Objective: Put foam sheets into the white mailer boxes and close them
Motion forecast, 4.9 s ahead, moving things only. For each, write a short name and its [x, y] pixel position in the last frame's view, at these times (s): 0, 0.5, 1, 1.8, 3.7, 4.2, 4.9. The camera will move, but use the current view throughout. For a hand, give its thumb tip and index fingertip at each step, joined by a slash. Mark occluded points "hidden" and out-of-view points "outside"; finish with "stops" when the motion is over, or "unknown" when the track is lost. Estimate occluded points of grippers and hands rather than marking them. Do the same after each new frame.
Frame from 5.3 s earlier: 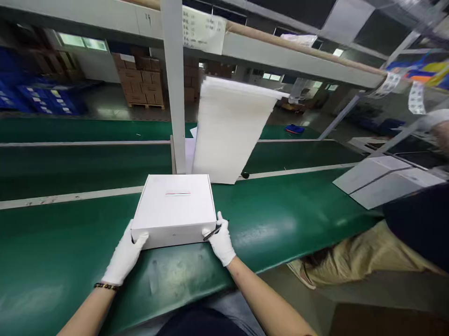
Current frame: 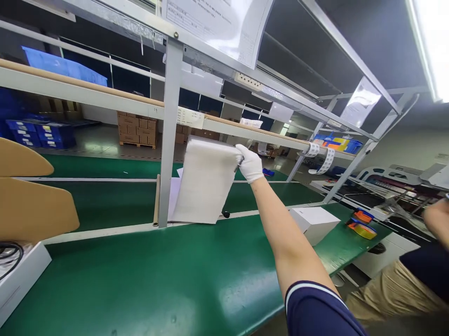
white mailer box: hidden outside [135, 274] [147, 264] [148, 269] [149, 300] [153, 254]
white foam sheet: [214, 146] [200, 152] [133, 289] [147, 276] [148, 279] hidden hidden
black pen: [239, 164] [228, 174] [146, 318] [173, 241] hidden [183, 297] [178, 258]
right hand: [235, 156]/[235, 146] [224, 162]/[223, 157] [147, 317]/[134, 313] [160, 260]/[169, 228] [192, 224]/[189, 230] [174, 311]/[177, 282] [170, 273]/[173, 252]

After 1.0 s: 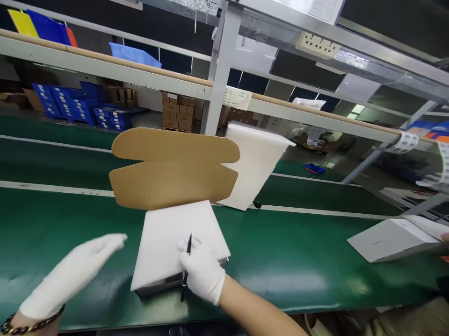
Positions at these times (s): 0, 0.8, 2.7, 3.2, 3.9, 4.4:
white mailer box: [179, 233] [186, 228] [189, 232] [188, 255] [191, 222] [189, 231]
white foam sheet: [179, 243] [188, 237] [188, 239] hidden hidden hidden
black pen: [186, 267] [207, 217] hidden [215, 262] [211, 231] [224, 251]
left hand: [122, 238]/[126, 234] [183, 228]/[179, 211] [161, 198]/[172, 199] [171, 265]/[177, 236] [182, 244]/[183, 217] [164, 240]/[162, 234]
right hand: [186, 266]/[177, 260] [196, 228]/[204, 204] [227, 205]/[223, 210] [207, 270]/[210, 249] [204, 241]/[206, 225] [216, 248]/[223, 245]

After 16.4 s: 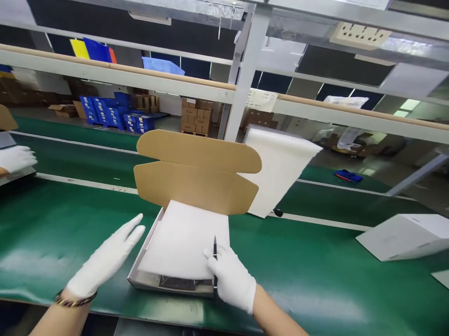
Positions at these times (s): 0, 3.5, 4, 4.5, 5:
white mailer box: [186, 233] [206, 239] [207, 241] [205, 243] [206, 237]
black pen: [215, 265] [226, 226] [225, 225] [218, 237] [229, 246]
right hand: [213, 280]/[199, 258] [215, 235]/[222, 229] [213, 233]/[223, 228] [205, 254]/[209, 230] [217, 269]/[222, 245]

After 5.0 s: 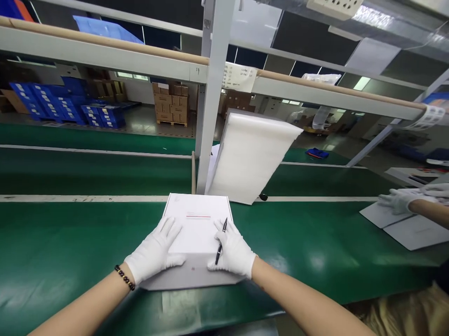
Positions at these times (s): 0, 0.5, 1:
white mailer box: [195, 238] [196, 237] [195, 226]
black pen: [220, 242] [238, 242] [235, 246]
left hand: [183, 256]/[182, 224] [174, 242]/[157, 217] [171, 240]/[162, 229]
right hand: [211, 267]/[213, 242] [218, 245]/[225, 226] [223, 244]/[232, 242]

